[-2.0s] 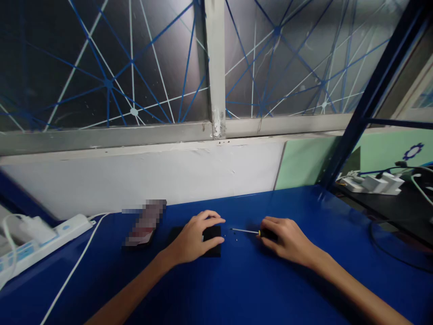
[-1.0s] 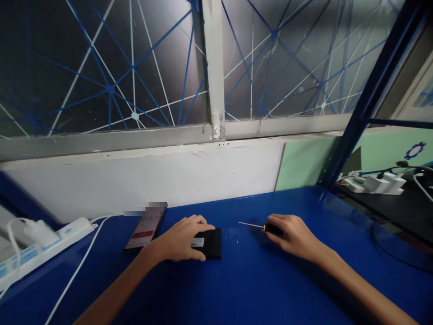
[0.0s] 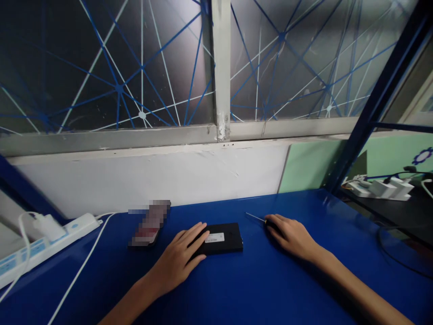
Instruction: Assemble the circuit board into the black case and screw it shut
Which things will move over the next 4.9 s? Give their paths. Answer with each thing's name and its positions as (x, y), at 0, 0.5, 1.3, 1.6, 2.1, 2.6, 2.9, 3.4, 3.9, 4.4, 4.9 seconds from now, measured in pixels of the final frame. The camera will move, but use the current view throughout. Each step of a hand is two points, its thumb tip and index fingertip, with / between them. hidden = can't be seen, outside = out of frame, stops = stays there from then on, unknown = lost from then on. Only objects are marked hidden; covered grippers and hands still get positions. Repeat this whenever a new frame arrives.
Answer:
left hand: (202, 253)/(212, 232) (194, 257)/(205, 234) unknown
right hand: (272, 227)/(265, 222) (266, 232)/(262, 220) (279, 230)/(283, 247) (274, 230)/(270, 240) (235, 257)/(226, 235) (237, 260)/(223, 240) (245, 251)/(226, 238) (244, 249)/(227, 233) (245, 251)/(230, 234) (240, 255)/(228, 236) (235, 256)/(225, 235)

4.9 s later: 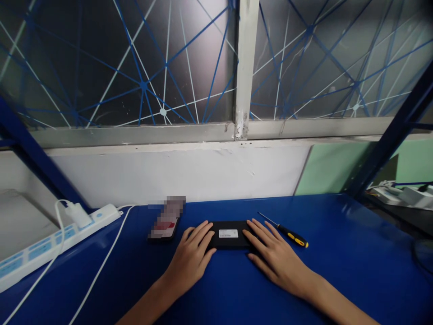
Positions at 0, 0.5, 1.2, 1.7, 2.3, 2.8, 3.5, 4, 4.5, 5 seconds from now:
black and yellow screwdriver: (286, 231) (286, 231) (286, 231) (286, 231) (286, 231) (286, 231) (286, 231) (286, 231) (286, 230) (303, 207)
black case shell: (231, 238) (232, 234) (230, 227) (231, 231) (229, 235) stops
green circuit board on black base plate: (231, 234) (231, 231) (233, 250) (234, 262) (235, 265) (237, 265) (239, 277) (239, 279) (235, 261) (236, 263)
left hand: (211, 245)/(217, 234) (215, 245)/(218, 233) (222, 270)/(219, 235) (228, 281)/(217, 247) (219, 269)/(221, 259) (225, 269)/(216, 261) (220, 256)/(218, 258) (219, 252)/(219, 260) (218, 240)/(217, 247) (220, 232)/(223, 230)
right hand: (253, 255)/(243, 233) (248, 254)/(242, 229) (250, 271)/(247, 244) (251, 291)/(246, 243) (253, 276)/(248, 264) (254, 267)/(257, 256) (254, 260)/(254, 256) (259, 245)/(256, 241) (289, 236)/(301, 238) (296, 206)/(299, 206)

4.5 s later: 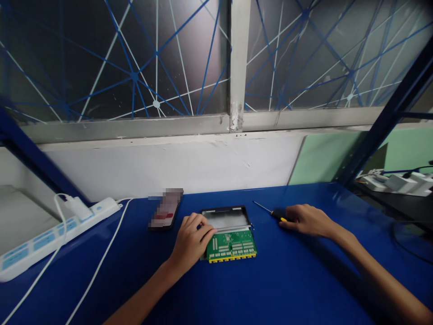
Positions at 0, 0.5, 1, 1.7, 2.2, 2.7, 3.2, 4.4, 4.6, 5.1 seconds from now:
black and yellow screwdriver: (277, 216) (289, 191) (254, 200) (250, 204) stops
left hand: (214, 227)/(213, 234) (216, 220)/(218, 218) (245, 223)/(250, 221) (248, 226)/(252, 229) (248, 227)/(251, 231) (246, 229)/(251, 229) stops
right hand: (281, 222)/(292, 224) (286, 193)/(289, 193) (250, 199)/(252, 196) (248, 206)/(249, 200) (248, 206)/(246, 205) (245, 213)/(246, 208) (242, 214)/(242, 207) (246, 213)/(246, 211) (244, 213)/(243, 208) (243, 214)/(241, 206)

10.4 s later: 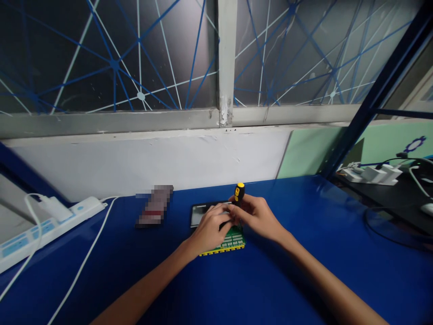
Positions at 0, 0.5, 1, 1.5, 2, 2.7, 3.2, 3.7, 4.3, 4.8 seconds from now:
black and yellow screwdriver: (237, 197) (238, 196) (245, 193) (243, 194) (246, 191) (269, 180) (232, 203) (228, 209) (224, 217) (223, 215)
green circuit board on black base plate: (226, 241) (226, 241) (226, 241) (226, 241) (226, 240) (225, 242) (220, 244) (215, 244) (220, 245) (223, 245)
left hand: (231, 221)/(237, 225) (232, 222)/(236, 227) (232, 220)/(238, 225) (230, 221)/(236, 227) (234, 223)/(238, 225) (243, 223)/(253, 213) (211, 239)/(220, 228) (217, 251)/(225, 236) (222, 240)/(232, 234) (223, 240)/(228, 243)

